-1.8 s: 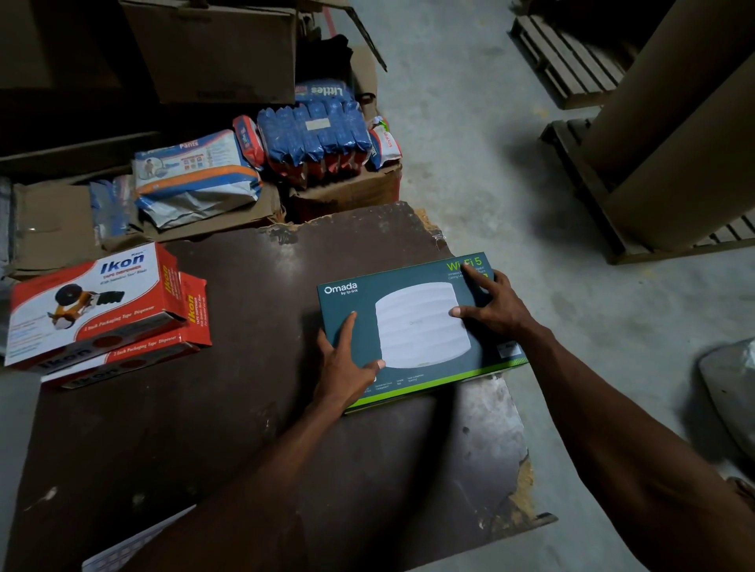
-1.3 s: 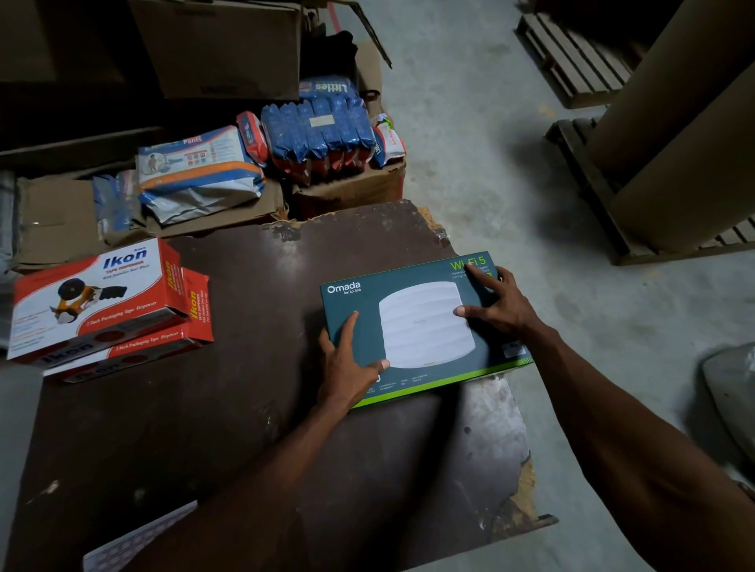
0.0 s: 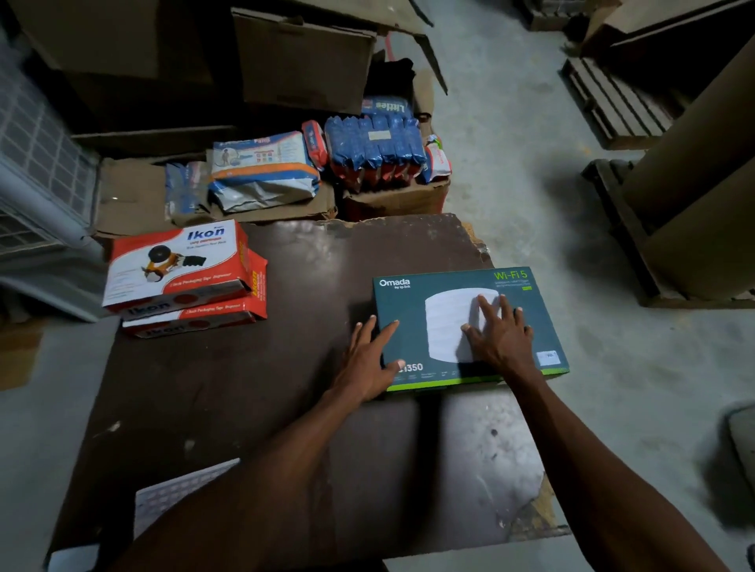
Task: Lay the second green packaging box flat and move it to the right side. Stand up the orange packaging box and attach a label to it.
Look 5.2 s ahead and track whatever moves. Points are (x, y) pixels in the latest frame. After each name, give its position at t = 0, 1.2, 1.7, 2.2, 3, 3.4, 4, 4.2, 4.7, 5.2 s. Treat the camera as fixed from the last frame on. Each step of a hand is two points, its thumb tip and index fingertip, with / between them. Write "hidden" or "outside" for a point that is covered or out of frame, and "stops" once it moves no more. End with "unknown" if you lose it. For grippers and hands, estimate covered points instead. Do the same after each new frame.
orange Ikon tape dispenser box: (177, 267) (175, 266) (182, 267) (189, 277) (180, 303) (186, 332) (146, 357) (152, 375) (153, 383) (148, 393)
left hand: (399, 362)/(392, 320) (156, 333)/(127, 291) (171, 325)/(139, 280) (178, 331)/(147, 288) (152, 365)/(136, 324) (156, 396)/(137, 360) (86, 366)/(103, 336) (106, 410)/(102, 346) (104, 381)/(59, 326) (101, 393)/(107, 350)
right hand: (466, 325)/(481, 299) (181, 326)/(196, 291) (165, 294)/(201, 272) (169, 328)/(177, 293) (134, 320)/(185, 277) (155, 342)/(167, 300) (62, 375)/(78, 317) (115, 359)/(125, 293) (140, 388)/(130, 345) (144, 406)/(127, 351)

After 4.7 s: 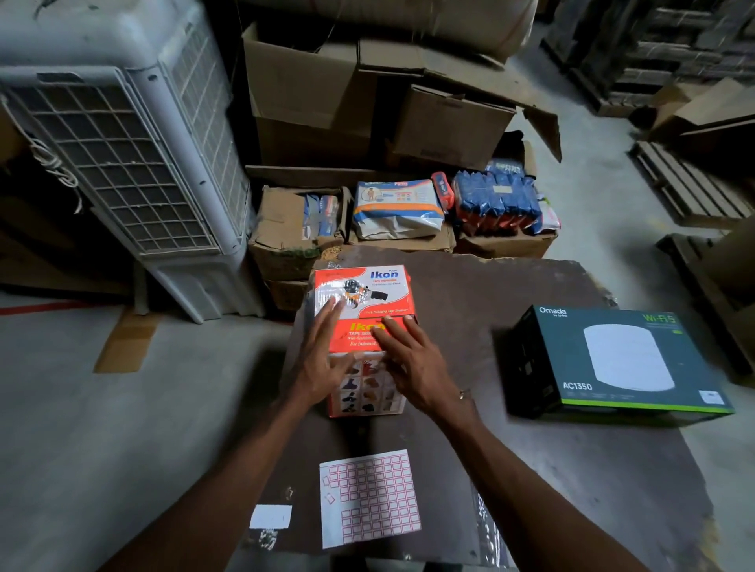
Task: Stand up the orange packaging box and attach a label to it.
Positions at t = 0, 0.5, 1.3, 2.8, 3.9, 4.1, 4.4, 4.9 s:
small red-and-white sticker label: hidden hidden hidden hidden (338, 485) (351, 433) (371, 372) (375, 371)
left hand: (359, 351)/(339, 300) (363, 359)/(360, 326) (369, 383)/(349, 317) (364, 371)/(354, 329) (362, 372)/(354, 326) (363, 372)/(354, 327) (347, 370)/(348, 324) (328, 364)/(326, 330)
right hand: (384, 361)/(377, 325) (380, 378)/(379, 328) (381, 383)/(389, 324) (336, 491)/(329, 485) (327, 487)/(330, 482) (341, 435)/(340, 438) (372, 372)/(378, 374) (378, 371)/(386, 373)

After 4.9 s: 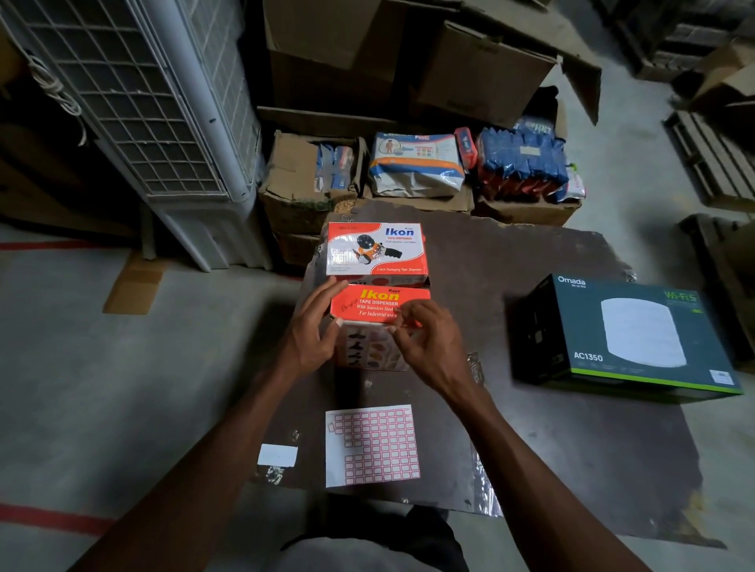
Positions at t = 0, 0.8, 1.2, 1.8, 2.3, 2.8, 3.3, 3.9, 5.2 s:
left hand: (342, 316)/(342, 282) (325, 312)/(333, 310) (327, 304)/(332, 304) (328, 313)/(330, 312) (369, 326)/(368, 286) (367, 326)/(368, 289) stops
right hand: (394, 327)/(401, 329) (401, 323)/(410, 327) (391, 335)/(401, 311) (386, 328)/(398, 299) (386, 327)/(396, 298) (386, 327)/(392, 320) (384, 323)/(385, 312) (379, 327)/(380, 312) (376, 328)/(385, 327)

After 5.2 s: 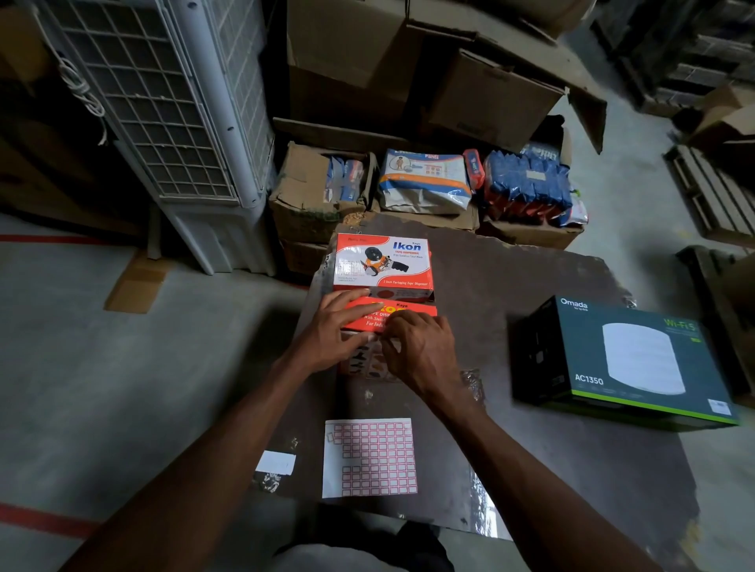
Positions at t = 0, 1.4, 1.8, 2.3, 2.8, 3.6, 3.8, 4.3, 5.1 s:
left hand: (370, 335)/(378, 301) (368, 339)/(374, 311) (372, 339)/(374, 303) (358, 327)/(371, 291) (374, 341)/(372, 296) (373, 340)/(372, 295) (371, 339)/(374, 296) (373, 338)/(374, 296) (344, 326)/(346, 297)
right hand: (384, 338)/(392, 338) (383, 337)/(389, 335) (398, 347)/(403, 340) (389, 354)/(389, 340) (387, 353)/(388, 339) (383, 349)/(387, 336) (382, 349)/(380, 335) (385, 345)/(389, 324) (391, 342)/(402, 321)

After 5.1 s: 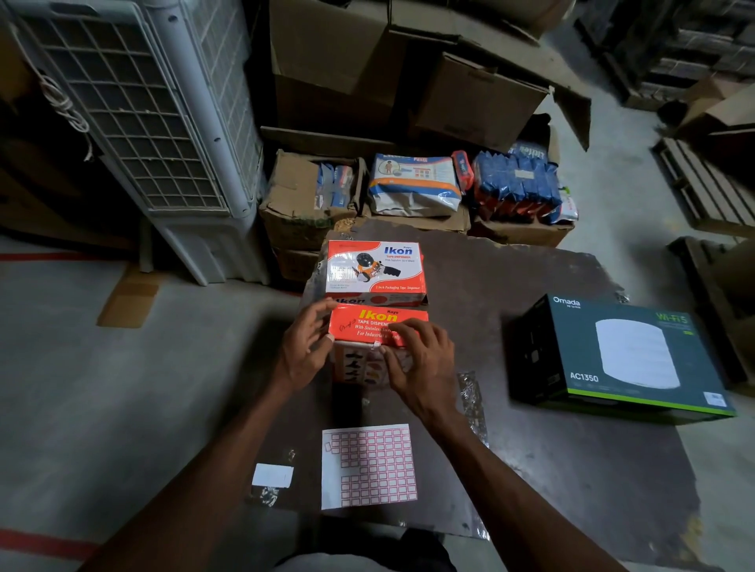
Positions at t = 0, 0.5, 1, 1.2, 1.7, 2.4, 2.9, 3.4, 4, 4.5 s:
orange Ikon tape dispenser box: (375, 342) (376, 343) (376, 344) (376, 344) (376, 344) (376, 344) (377, 344) (381, 346) (415, 350) (431, 363)
left hand: (335, 335)/(336, 306) (330, 331)/(332, 332) (330, 336)/(329, 337) (330, 336)/(330, 337) (329, 336)/(330, 337) (329, 334)/(331, 337) (330, 336)/(332, 337) (348, 353)/(344, 331) (410, 374)/(374, 333) (389, 358)/(381, 338)
right hand: (384, 349)/(394, 328) (385, 354)/(391, 334) (380, 358)/(386, 341) (377, 363)/(385, 339) (376, 361)/(380, 344) (375, 356)/(379, 344) (374, 361)/(378, 344) (387, 361)/(392, 343) (413, 340)/(422, 341) (453, 344)/(482, 331)

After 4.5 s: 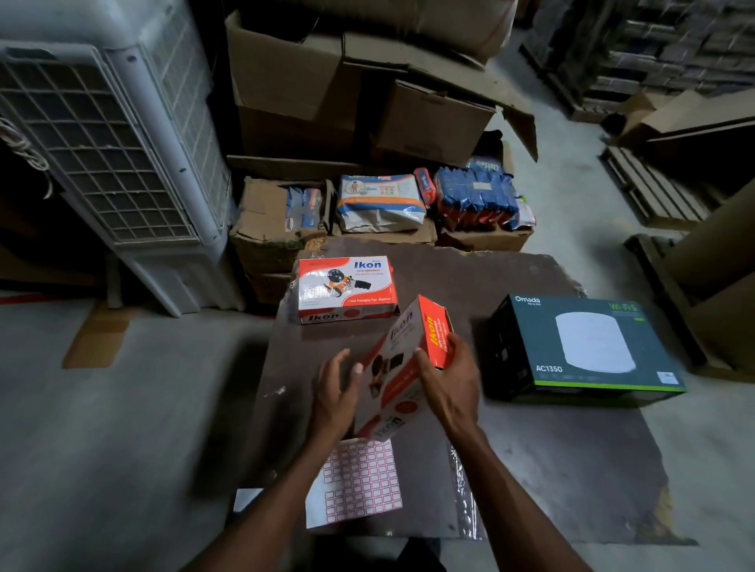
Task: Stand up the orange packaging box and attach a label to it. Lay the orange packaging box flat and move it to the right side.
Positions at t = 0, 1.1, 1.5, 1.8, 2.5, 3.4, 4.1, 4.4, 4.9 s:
orange Ikon tape dispenser box: (401, 367) (365, 340) (384, 340) (419, 347) (551, 334) (566, 339) (588, 337) (597, 340) (597, 340)
left hand: (361, 365)/(352, 348) (340, 355)/(299, 319) (366, 359)/(348, 321) (421, 360)/(408, 326) (555, 340)/(561, 319) (580, 352)/(586, 329) (571, 345)/(557, 312) (484, 363)/(467, 332) (364, 374)/(351, 349)
right hand: (419, 346)/(447, 332) (409, 340)/(424, 326) (410, 351)/(429, 316) (461, 350)/(474, 320) (633, 329)/(620, 312) (658, 333)/(643, 315) (635, 334)/(640, 320) (519, 366)/(520, 347) (378, 383)/(381, 358)

